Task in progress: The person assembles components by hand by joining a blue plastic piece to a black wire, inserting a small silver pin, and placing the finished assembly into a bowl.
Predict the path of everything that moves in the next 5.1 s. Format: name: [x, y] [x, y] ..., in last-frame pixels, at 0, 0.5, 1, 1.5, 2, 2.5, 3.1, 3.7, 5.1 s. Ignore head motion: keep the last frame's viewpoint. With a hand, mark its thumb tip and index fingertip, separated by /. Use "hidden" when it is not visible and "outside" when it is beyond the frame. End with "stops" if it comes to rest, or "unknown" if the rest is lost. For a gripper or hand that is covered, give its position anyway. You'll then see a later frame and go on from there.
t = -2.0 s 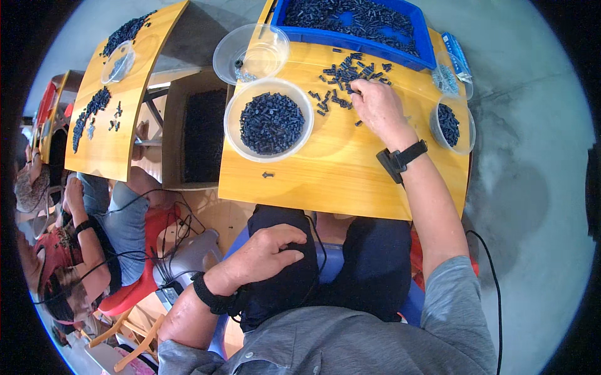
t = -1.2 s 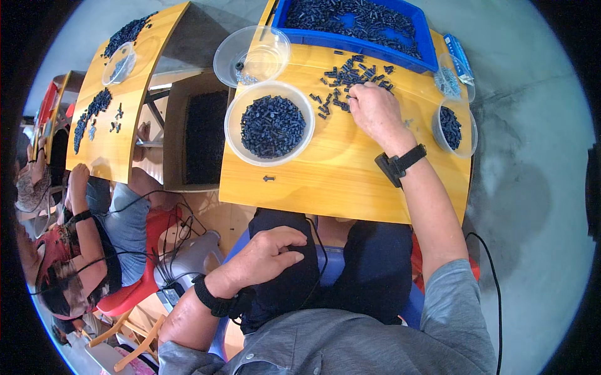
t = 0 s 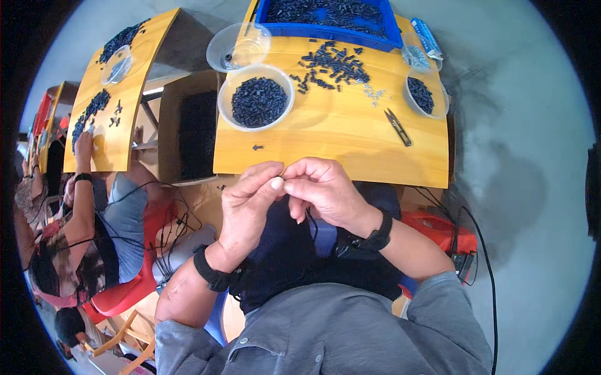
small dark blue plastic piece: [283, 177] [282, 182] [281, 185] [287, 192] [289, 189] [295, 186] [296, 186] [294, 186] [287, 180]
small silver pin: hidden hidden hidden hidden hidden [341, 130] [305, 173] hidden hidden
left hand: [278, 184]/[280, 167] [272, 180]/[277, 168] [279, 189]/[283, 183] [285, 196]/[289, 191] [285, 193]/[289, 188] [290, 191]/[295, 184] [292, 192]/[297, 185] [295, 192]/[298, 188] [284, 189]/[288, 180]
right hand: [288, 182]/[283, 184] [283, 177]/[279, 177] [392, 108]/[393, 110] [396, 101]/[396, 103] [386, 101]/[385, 103] [354, 127]/[344, 125] [312, 170]/[305, 170] [302, 183]/[298, 184] [344, 81]/[343, 80]

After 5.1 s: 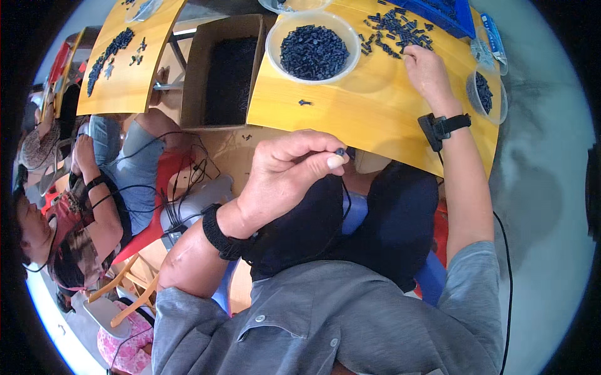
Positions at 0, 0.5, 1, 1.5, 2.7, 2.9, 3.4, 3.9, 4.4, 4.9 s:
small dark blue plastic insert: hidden hidden [350, 133] [346, 144] [342, 141] [341, 140] [339, 139] [337, 138] hidden hidden
left hand: [335, 161]/[341, 151] [336, 161]/[342, 148] [336, 155]/[344, 146] [337, 159]/[345, 150] [335, 153]/[344, 149] [334, 151]/[343, 147] [334, 151]/[343, 147] [335, 152]/[339, 148] [340, 168]/[348, 168] [325, 173]/[340, 168]
right hand: [407, 54]/[406, 52] [409, 66]/[408, 67] [362, 126]/[352, 124] [358, 140]/[350, 135] [354, 129]/[343, 140] [344, 137]/[337, 147] [338, 137]/[340, 150] [352, 113]/[341, 165] [343, 131]/[344, 180] [326, 148]/[326, 182]

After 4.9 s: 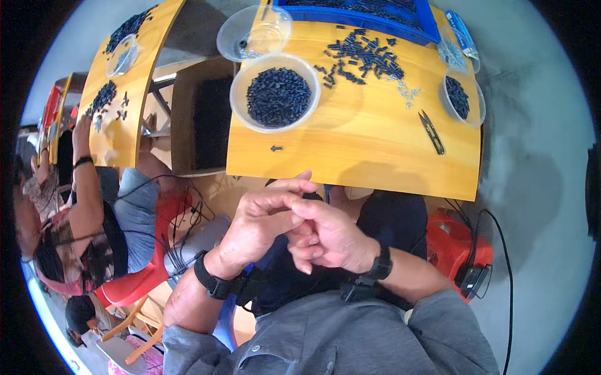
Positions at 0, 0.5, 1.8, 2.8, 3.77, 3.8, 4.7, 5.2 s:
small dark blue plastic piece: hidden hidden hidden hidden [374, 62] [374, 61] [331, 176] [301, 189]
left hand: [299, 217]/[311, 211] [301, 204]/[308, 194] [306, 228]/[310, 210] [305, 229]/[310, 211] [305, 223]/[309, 209] [305, 223]/[309, 208] [299, 192]/[306, 171] [295, 196]/[301, 179]
right hand: [297, 194]/[300, 225] [325, 171]/[311, 220] [438, 82]/[437, 80] [382, 74]/[378, 66] [375, 67]/[374, 66] [374, 66]/[373, 65] [346, 178]/[335, 170] [311, 195]/[308, 193]

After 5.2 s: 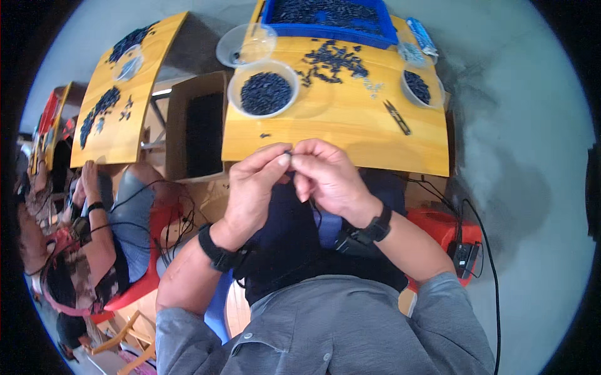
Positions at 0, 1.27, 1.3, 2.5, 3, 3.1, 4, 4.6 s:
small dark blue plastic piece: [289, 154] [294, 177] [294, 177] [299, 159] [301, 160] [301, 160] [299, 164] [300, 165]
left hand: [285, 160]/[289, 147] [291, 180]/[295, 176] [291, 180]/[295, 175] [293, 163]/[301, 157] [294, 164]/[304, 158] [295, 164]/[304, 158] [298, 171]/[305, 167] [299, 170]/[306, 169]
right hand: [298, 157]/[295, 156] [375, 100]/[377, 102] [375, 101]/[377, 102] [324, 139]/[319, 142] [308, 152]/[305, 156] [308, 152]/[306, 157] [306, 160]/[304, 159] [308, 163]/[307, 162]

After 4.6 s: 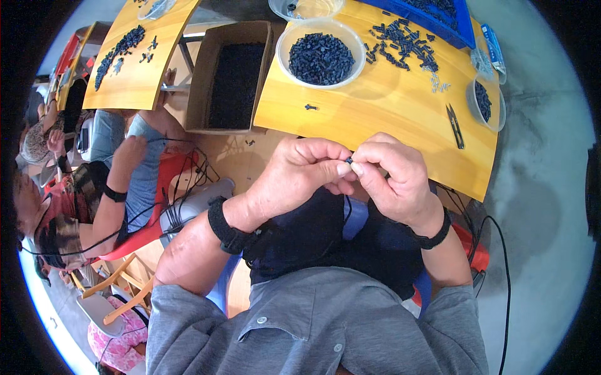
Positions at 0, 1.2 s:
left hand: [346, 166]/[354, 165] [342, 194]/[344, 189]
right hand: [361, 163]/[361, 163] [386, 46]/[379, 42]

